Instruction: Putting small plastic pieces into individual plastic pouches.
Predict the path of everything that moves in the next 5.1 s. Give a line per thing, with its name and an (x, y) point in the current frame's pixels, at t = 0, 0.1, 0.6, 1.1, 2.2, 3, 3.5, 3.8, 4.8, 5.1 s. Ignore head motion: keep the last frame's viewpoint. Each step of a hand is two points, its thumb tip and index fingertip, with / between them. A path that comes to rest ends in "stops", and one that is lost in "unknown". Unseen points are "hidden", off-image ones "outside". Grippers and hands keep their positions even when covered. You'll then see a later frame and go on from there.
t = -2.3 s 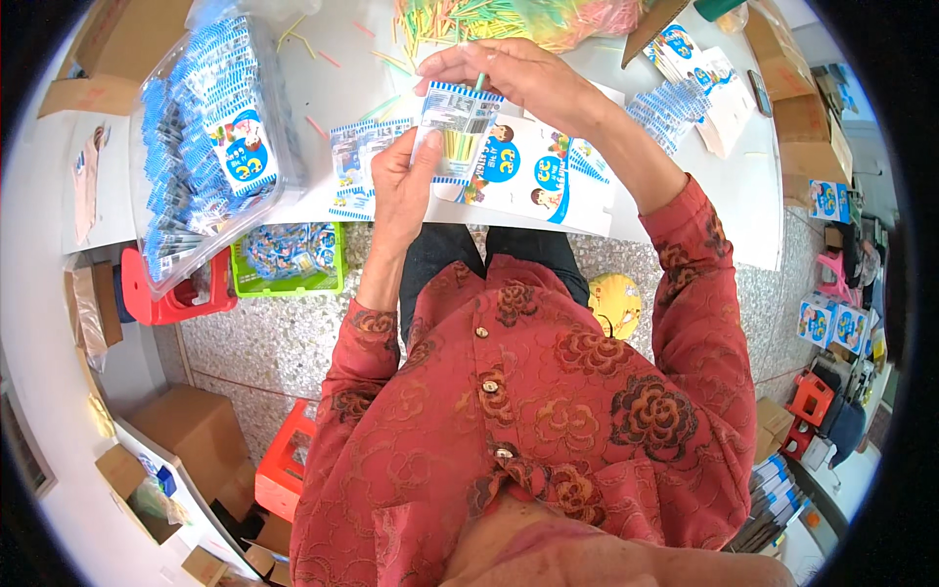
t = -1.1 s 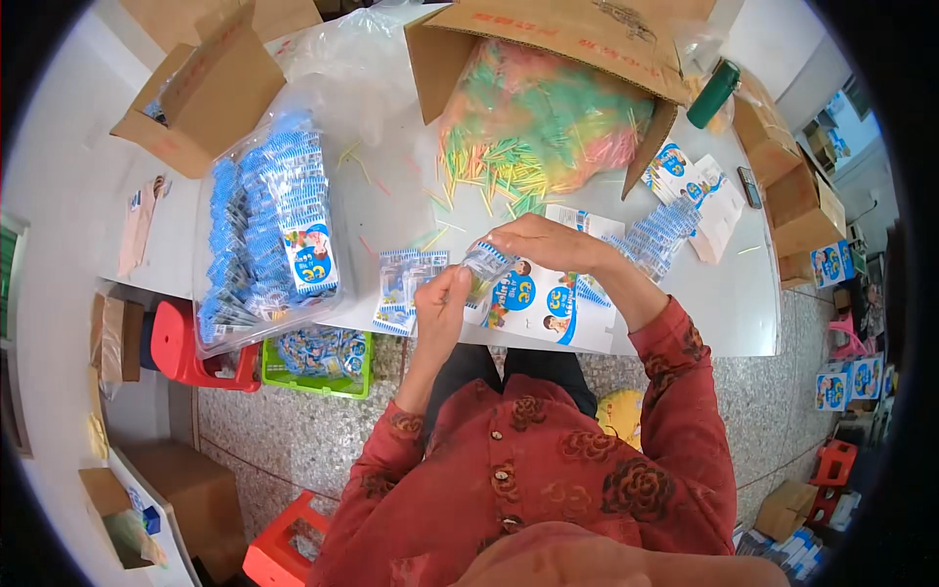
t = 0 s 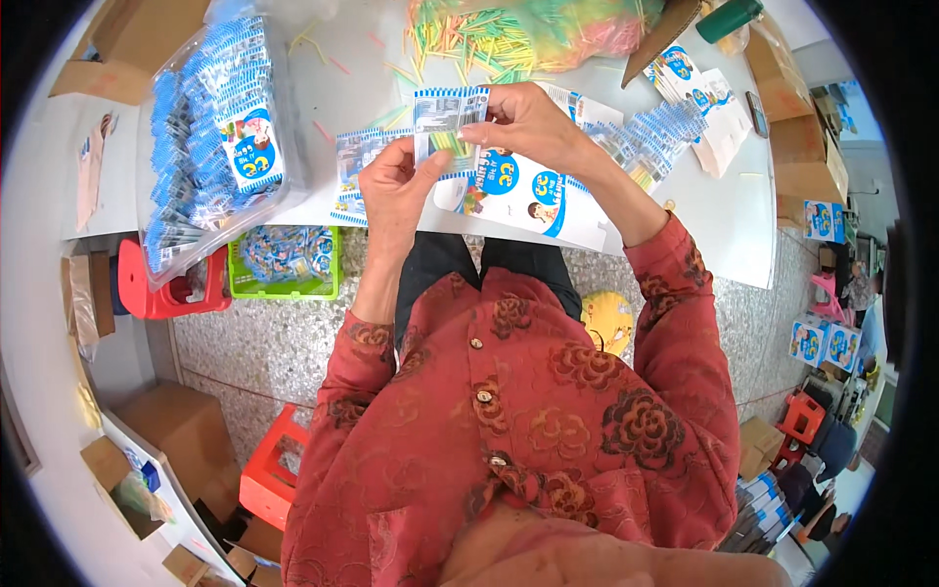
blue-edged clear plastic pouch: (449, 131) (451, 129) (401, 151) (421, 158) (464, 165) (469, 168) (466, 161) (483, 177) (248, 144) (254, 153)
small bunch of green plastic sticks: hidden hidden hidden hidden (505, 107) (468, 172) (467, 174) (484, 188) (255, 145) (260, 153)
left hand: (446, 156)/(443, 143) (449, 155)/(445, 140) (415, 171)/(410, 154) (426, 177)/(419, 158) (459, 184)/(456, 175) (470, 187)/(465, 179) (474, 186)/(471, 168) (444, 172)/(451, 179) (224, 152)/(223, 152) (227, 159)/(213, 152)
right hand: (461, 135)/(452, 123) (462, 134)/(453, 123) (526, 78)/(517, 66) (493, 96)/(497, 94) (501, 121)/(491, 110) (479, 124)/(445, 106) (494, 147)/(477, 116) (508, 166)/(517, 171) (529, 176)/(517, 179) (526, 177)/(517, 180)

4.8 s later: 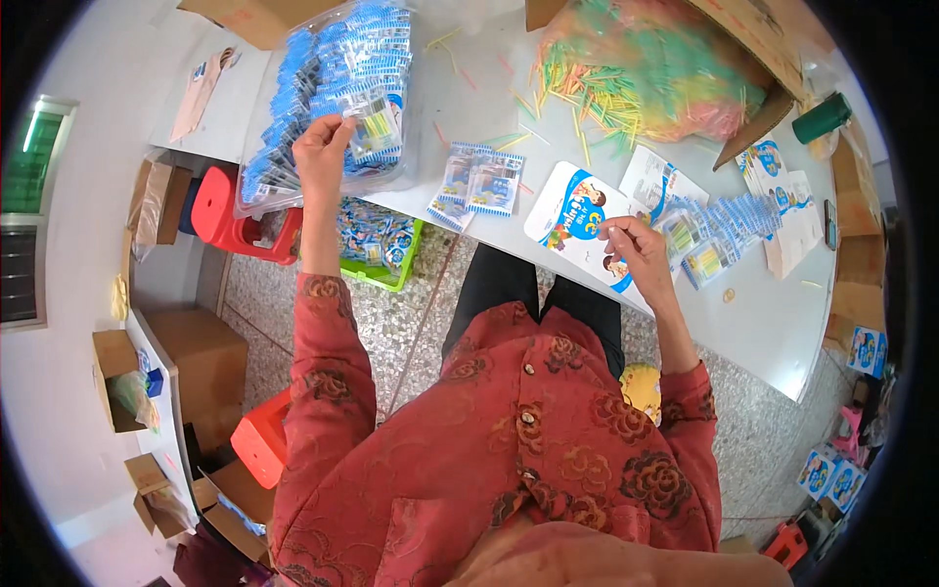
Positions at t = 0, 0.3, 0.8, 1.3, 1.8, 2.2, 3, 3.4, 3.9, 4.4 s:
blue-edged clear plastic pouch: (494, 182) (494, 182) (494, 182) (494, 182) (497, 184) (496, 181) (512, 202) (488, 217) (409, 194) (366, 125)
left hand: (346, 122)/(345, 122) (349, 129)/(338, 118) (479, 201)/(471, 177) (477, 187)/(458, 172) (485, 190)/(469, 178) (486, 191)/(474, 164) (506, 197)/(498, 186) (486, 216)/(481, 228) (410, 200)/(408, 195) (363, 133)/(346, 135)
right hand: (612, 231)/(601, 231) (610, 231)/(601, 232) (592, 226)/(587, 217) (573, 225)/(569, 216) (521, 166)/(526, 154) (516, 162)/(519, 157) (538, 175)/(532, 172) (535, 112)/(537, 102) (520, 107)/(517, 106) (468, 53)/(462, 49)

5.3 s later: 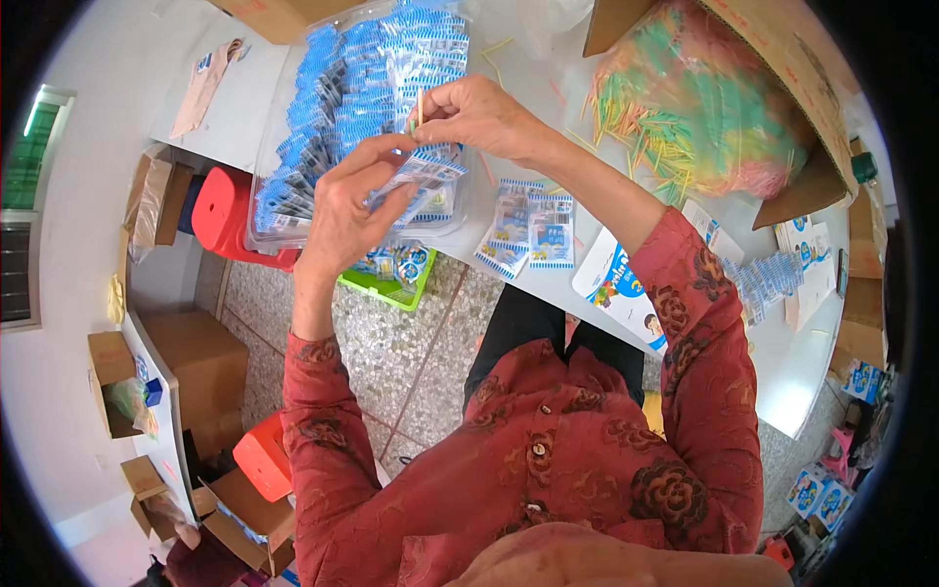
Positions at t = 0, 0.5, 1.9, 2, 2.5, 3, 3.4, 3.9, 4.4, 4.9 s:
blue-edged clear plastic pouch: (421, 176) (414, 178) (542, 244) (543, 241) (557, 240) (560, 242) (580, 268) (597, 289) (562, 267) (570, 270)
left hand: (409, 188)/(398, 179) (403, 187)/(383, 184) (534, 253)/(524, 256) (536, 255)/(524, 256) (549, 254)/(542, 254) (554, 251)/(551, 255) (570, 279)/(566, 278) (583, 304)/(576, 297) (556, 284)/(550, 286) (563, 287)/(557, 287)
right hand: (414, 136)/(416, 135) (404, 135)/(413, 142) (548, 242)/(551, 231) (551, 243)/(556, 232) (568, 232)/(571, 221) (591, 236)/(590, 200) (606, 281)/(607, 263) (612, 289)/(616, 282) (691, 167)/(684, 153) (701, 172)/(696, 167)

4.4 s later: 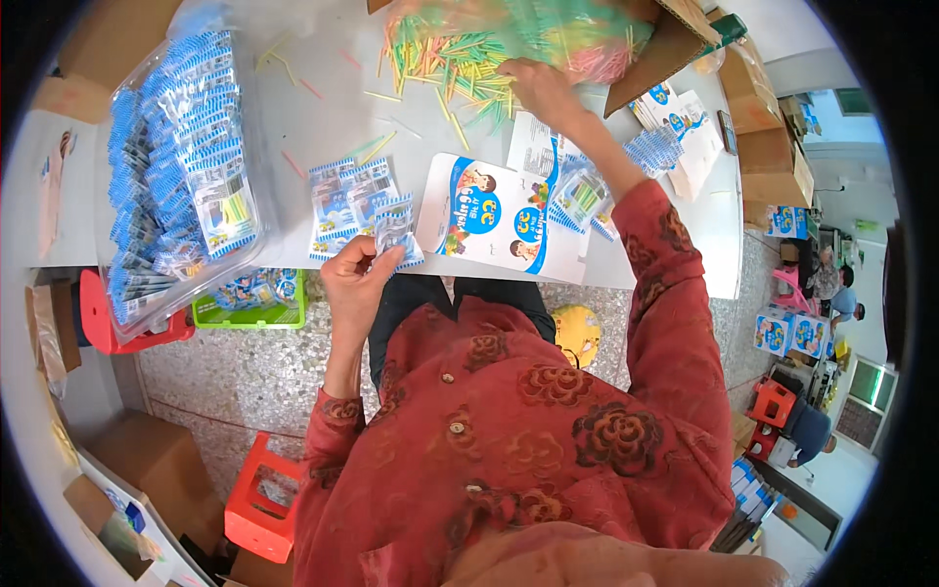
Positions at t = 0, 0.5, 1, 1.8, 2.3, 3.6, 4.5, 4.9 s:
blue-edged clear plastic pouch: (396, 232) (406, 232) (415, 235) (414, 236) (414, 224) (432, 191) (460, 136) (452, 137)
bunch of yellow plastic sticks: hidden hidden hidden (499, 67) (474, 118) (480, 153) (457, 146) (456, 153)
single yellow plastic stick: hidden hidden hidden hidden hidden (450, 147) (451, 70) (467, 70)
left hand: (396, 252)/(391, 256) (404, 252)/(399, 255) (411, 257)/(406, 259) (412, 256)/(403, 262) (412, 243)/(407, 247) (434, 210)/(425, 206) (459, 150)/(463, 134) (434, 139)/(455, 131)
right hand: (513, 78)/(502, 67) (527, 79)/(521, 76) (506, 90)/(504, 90) (490, 78)/(486, 66) (459, 131)/(462, 121) (471, 171)/(467, 157) (474, 91)/(449, 81) (477, 86)/(445, 86)

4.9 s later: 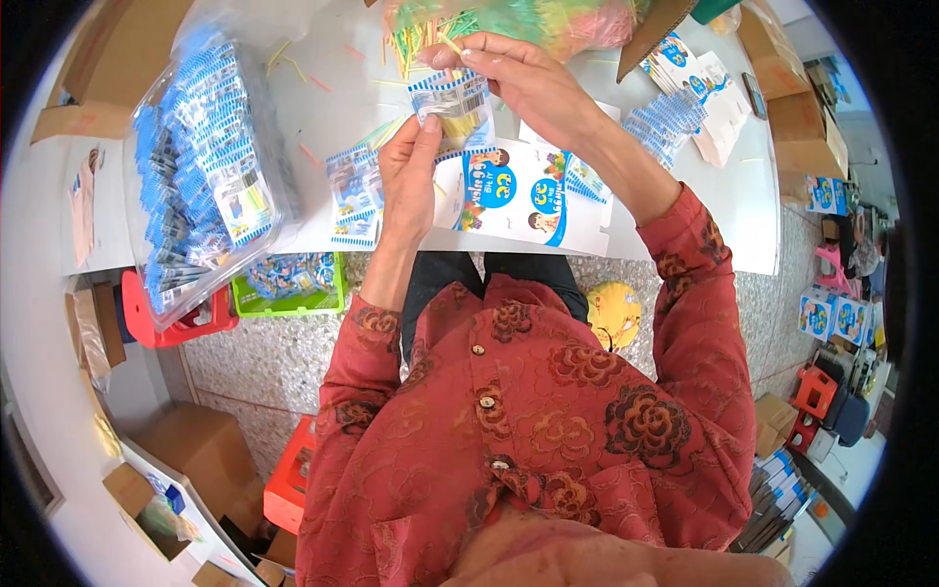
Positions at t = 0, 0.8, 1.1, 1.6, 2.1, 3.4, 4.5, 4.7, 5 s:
blue-edged clear plastic pouch: (453, 113) (243, 194) (227, 193) (236, 204) stops
blue-edged clear plastic pouch: (384, 176) (384, 176) (384, 176) (384, 176) (396, 180) (469, 211) (433, 214) (424, 216) (420, 213)
bunch of yellow plastic sticks: (459, 128) (249, 189) (235, 191) (242, 207) stops
single yellow plastic stick: (452, 45) (483, 60) (482, 76) (473, 101) (441, 134) hidden hidden hidden hidden
left hand: (431, 116)/(454, 106) (224, 196)/(222, 193) (208, 199)/(204, 193) (258, 229)/(246, 220) (377, 180)/(346, 171) (458, 220)/(445, 221) (431, 229)/(420, 235) (424, 229)/(412, 238) (423, 225)/(412, 236)
right hand: (463, 60)/(433, 64) (496, 72)/(476, 71) (494, 85)/(477, 85) (482, 106)/(468, 109) (453, 137)/(444, 142) (475, 195)/(476, 180) (493, 105)/(471, 87) (498, 73)/(479, 63) (529, 34)/(499, 6)

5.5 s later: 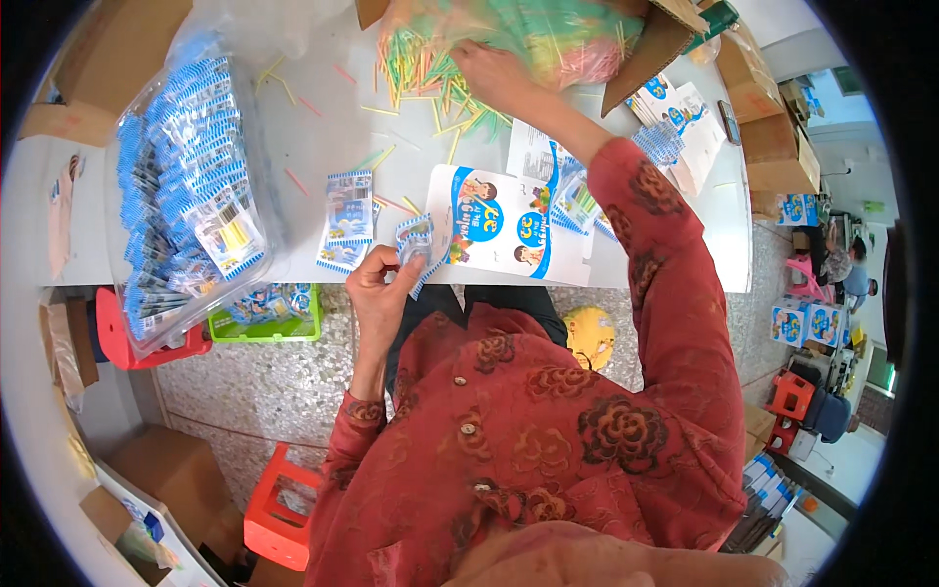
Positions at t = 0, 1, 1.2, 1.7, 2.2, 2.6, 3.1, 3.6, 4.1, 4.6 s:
blue-edged clear plastic pouch: (418, 247) (421, 250) (420, 250) (430, 251) (432, 249) (430, 249) (427, 249) (421, 242) (442, 219) (456, 191)
bunch of green and yellow plastic sticks: hidden hidden hidden hidden hidden hidden (456, 46) (448, 122) (468, 141) (478, 124)
left hand: (418, 259)/(407, 269) (421, 264)/(413, 271) (422, 263)/(414, 269) (429, 263)/(425, 268) (431, 262)/(426, 266) unknown
right hand: (473, 68)/(457, 53) (434, 57)/(420, 55) (440, 49)/(437, 52) (463, 67)/(439, 66) (451, 62)/(442, 65) (457, 72)/(441, 69) (444, 62)/(446, 56) (433, 136)/(435, 117) (455, 160)/(443, 147) (463, 147)/(455, 134)

